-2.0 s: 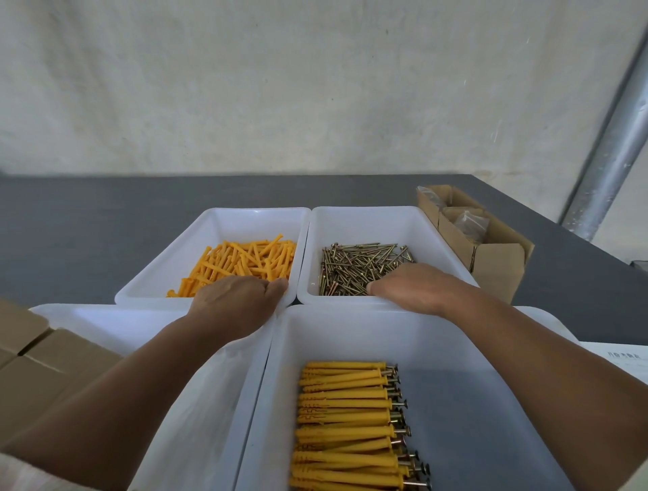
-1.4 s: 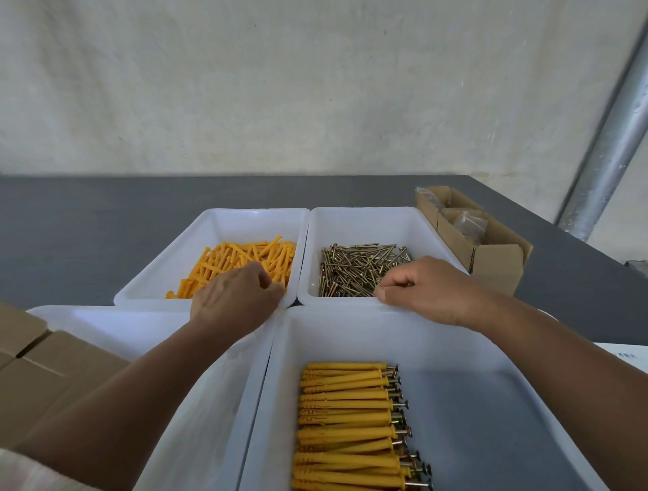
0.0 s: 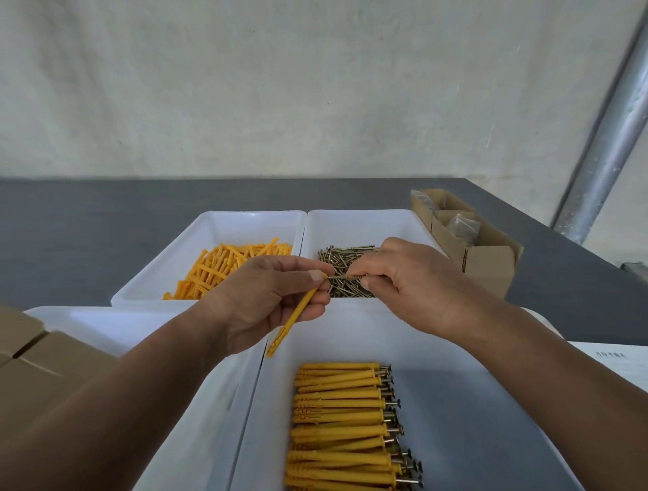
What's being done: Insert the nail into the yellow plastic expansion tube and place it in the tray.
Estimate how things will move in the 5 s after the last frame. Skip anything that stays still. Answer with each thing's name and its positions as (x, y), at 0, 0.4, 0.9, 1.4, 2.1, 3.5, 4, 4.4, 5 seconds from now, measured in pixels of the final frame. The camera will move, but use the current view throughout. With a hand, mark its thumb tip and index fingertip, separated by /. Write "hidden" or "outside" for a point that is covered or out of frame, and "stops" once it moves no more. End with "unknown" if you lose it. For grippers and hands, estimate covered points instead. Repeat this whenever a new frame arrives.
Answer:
yellow plastic expansion tube: (295, 316) (290, 320) (293, 325) (301, 327) (329, 349) hidden hidden hidden hidden
metal nail: (350, 276) (351, 280) (347, 288) (344, 295) hidden hidden hidden hidden hidden
left hand: (319, 278)/(334, 276) (323, 287)/(335, 286) (329, 296)/(335, 288) (336, 307)/(338, 284) (294, 273)/(298, 264) (278, 279)/(246, 315) (272, 277)/(239, 311) (252, 275)/(244, 297) (265, 278)/(274, 270)
right hand: (360, 269)/(338, 267) (359, 270)/(338, 268) (350, 275)/(333, 274) (342, 289)/(318, 282) (367, 333)/(361, 346) (361, 279)/(376, 288) (355, 280)/(374, 289) (358, 280)/(378, 280) (374, 292)/(374, 301)

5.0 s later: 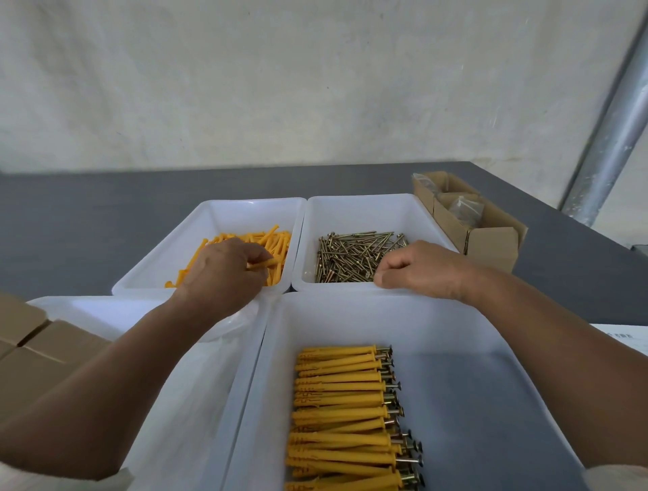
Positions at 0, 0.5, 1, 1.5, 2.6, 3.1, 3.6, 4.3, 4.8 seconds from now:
yellow plastic expansion tube: (253, 266) (270, 239) (274, 249) (274, 251) (297, 264) (344, 392) (347, 415) stops
metal nail: hidden (363, 256) (332, 237) (334, 227) hidden hidden (402, 429) stops
left hand: (263, 265)/(272, 257) (269, 232)/(277, 231) (279, 243)/(276, 238) (280, 247)/(287, 249) (301, 250)/(288, 247) (280, 255)/(268, 249) (259, 262)/(250, 259) (270, 262)/(249, 290) (270, 263)/(247, 291)
right hand: (374, 277)/(374, 286) (351, 231)/(346, 236) (347, 209)/(353, 204) (352, 201)/(360, 199) (325, 283)/(329, 290) (386, 394)/(391, 388) (381, 417)/(392, 403) (364, 261)/(384, 265) (373, 275)/(376, 290)

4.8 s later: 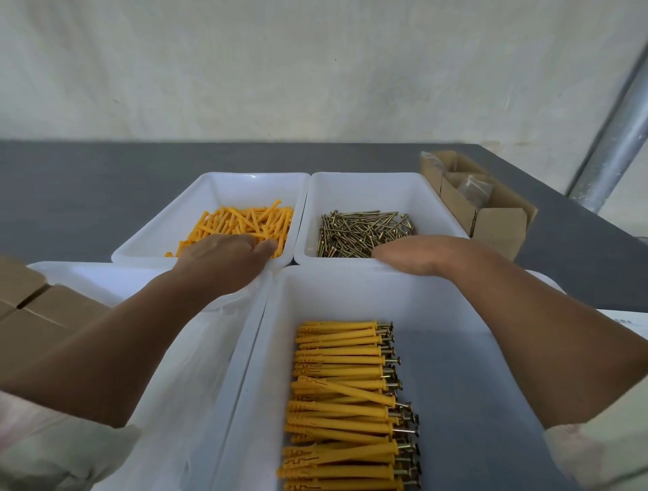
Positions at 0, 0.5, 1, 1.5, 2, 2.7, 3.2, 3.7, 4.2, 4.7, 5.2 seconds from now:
yellow plastic expansion tube: hidden hidden hidden (263, 244) (255, 206) (272, 224) (276, 223) (281, 221) (310, 232) (312, 254) (340, 347)
metal nail: hidden hidden hidden hidden (345, 226) (338, 236) (344, 232) (347, 229) (353, 239) (362, 266) (391, 340)
left hand: (272, 236)/(248, 264) (268, 236)/(244, 269) (253, 241)/(249, 263) (259, 240)/(270, 247) (248, 191)/(256, 191) (261, 209)/(257, 205) (264, 209)/(265, 210) (268, 208)/(275, 214) (295, 219)/(287, 224) (306, 215)/(299, 226) (260, 230)/(257, 232)
right hand: (376, 253)/(379, 268) (375, 253)/(378, 266) (378, 253)/(395, 263) (381, 245)/(394, 257) (368, 211)/(379, 229) (361, 220)/(367, 236) (366, 218)/(371, 237) (365, 219)/(369, 236) (354, 233)/(352, 240) (361, 262)/(350, 268) (385, 327)/(375, 335)

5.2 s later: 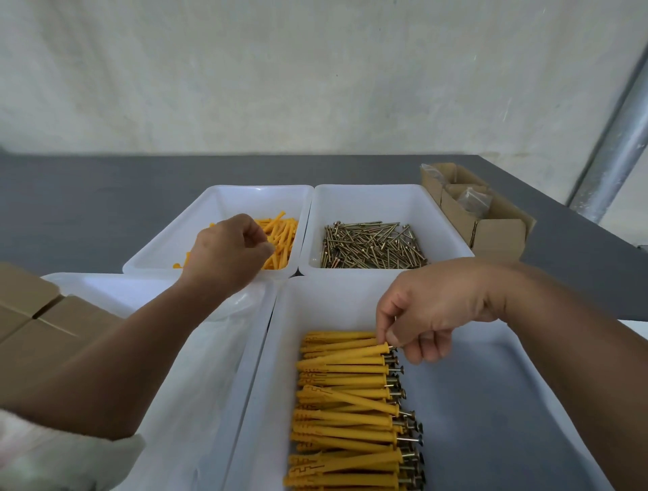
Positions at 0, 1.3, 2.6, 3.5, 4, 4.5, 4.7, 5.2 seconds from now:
yellow plastic expansion tube: hidden hidden hidden (285, 215) (322, 240) (319, 242) (314, 241) (306, 240)
metal nail: hidden hidden hidden hidden hidden hidden (360, 241) (338, 254)
left hand: (266, 242)/(263, 243) (277, 247)/(248, 279) (261, 244)/(247, 271) (288, 218)/(290, 218) (328, 237)/(327, 247) (324, 236)/(321, 249) (318, 236)/(316, 245) (309, 234)/(305, 235)
right hand: (388, 335)/(378, 344) (378, 247)/(394, 269) (377, 263)/(386, 280) (379, 263)/(388, 283) (378, 263)/(392, 278) (392, 255)/(381, 261) (393, 242)/(375, 234) (356, 270)/(347, 264)

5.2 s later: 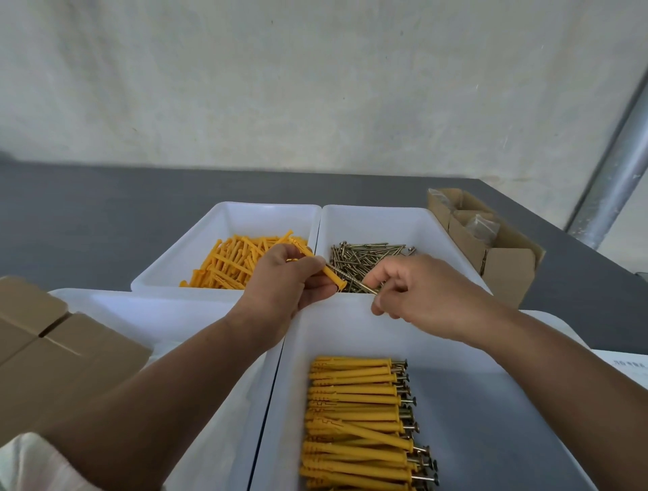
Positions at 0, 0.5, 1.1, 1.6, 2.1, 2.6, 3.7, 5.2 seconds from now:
yellow plastic expansion tube: (317, 262) (306, 258) (308, 259) (326, 265) (333, 271) (351, 365) (352, 363) hidden
metal nail: (353, 280) (359, 287) (363, 288) (371, 291) hidden hidden hidden hidden
left hand: (323, 258)/(318, 258) (310, 253)/(311, 253) (313, 253)/(313, 254) (336, 262)/(326, 265) (339, 266)/(331, 268) (327, 254)/(327, 262) (285, 268)/(269, 292) (283, 268)/(270, 274)
right hand: (371, 297)/(362, 291) (384, 305)/(377, 304) (388, 304)/(379, 305) (376, 299)/(369, 292) (363, 293)/(363, 300) (384, 359)/(390, 365) (394, 273)/(415, 300) (397, 291)/(405, 303)

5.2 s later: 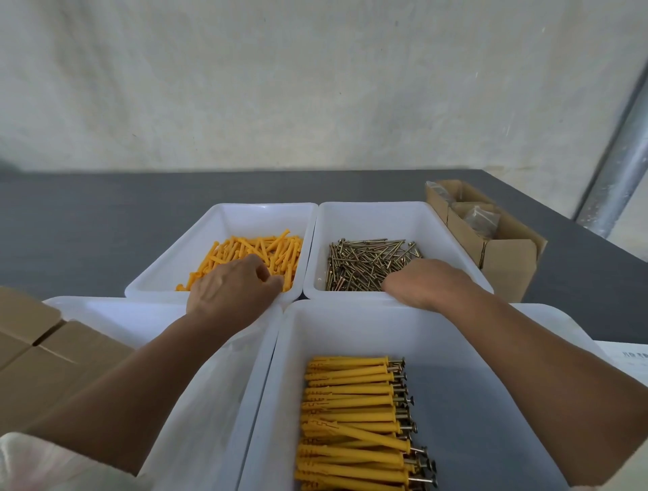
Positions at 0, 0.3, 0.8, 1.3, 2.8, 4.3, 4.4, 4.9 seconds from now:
yellow plastic expansion tube: hidden (257, 272) (280, 240) (349, 294) (341, 332) (332, 335) (332, 334) (347, 373)
metal nail: hidden hidden hidden hidden (389, 252) (365, 291) (367, 295) hidden
left hand: (276, 268)/(263, 275) (262, 271)/(260, 262) (265, 226)/(268, 226) (330, 254)/(336, 258) (368, 300)/(357, 286) (368, 300)/(353, 265) (369, 304)/(354, 265) (352, 277)/(346, 264)
right hand: (392, 287)/(401, 299) (399, 283)/(409, 269) (417, 276)/(406, 286) (417, 272)/(398, 276) (382, 243)/(394, 213) (368, 284)/(344, 295) (366, 295)/(347, 299) (388, 363)/(379, 362)

